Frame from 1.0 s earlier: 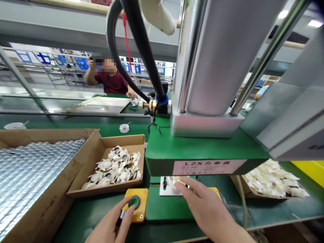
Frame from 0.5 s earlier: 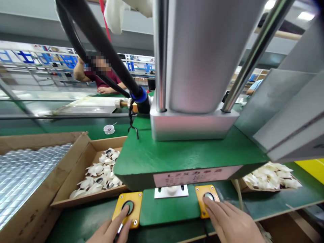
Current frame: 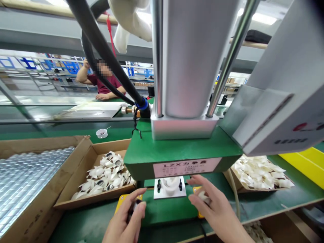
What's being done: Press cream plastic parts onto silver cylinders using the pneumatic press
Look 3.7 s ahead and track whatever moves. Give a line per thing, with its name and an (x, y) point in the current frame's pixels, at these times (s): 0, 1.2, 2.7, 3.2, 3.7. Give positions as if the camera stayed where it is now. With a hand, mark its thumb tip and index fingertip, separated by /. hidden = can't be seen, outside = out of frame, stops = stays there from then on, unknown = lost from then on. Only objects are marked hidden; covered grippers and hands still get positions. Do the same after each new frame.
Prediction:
stack of silver cylinders: (134, 207) (143, 205) hidden hidden (156, 207)
left hand: (145, 198)/(144, 189) (151, 200)/(153, 197) unknown
right hand: (191, 195)/(189, 180) (145, 185)/(141, 184) (243, 157)/(244, 155) (249, 164)/(244, 162) (181, 181)/(176, 174)

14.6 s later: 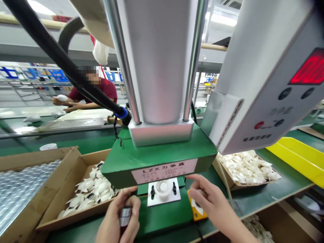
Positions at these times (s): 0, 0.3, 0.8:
stack of silver cylinders: (125, 217) (141, 214) (141, 216)
left hand: (129, 191)/(137, 195) (142, 191)/(147, 192) (142, 198)/(149, 201)
right hand: (190, 190)/(186, 181) (159, 180)/(163, 186) unknown

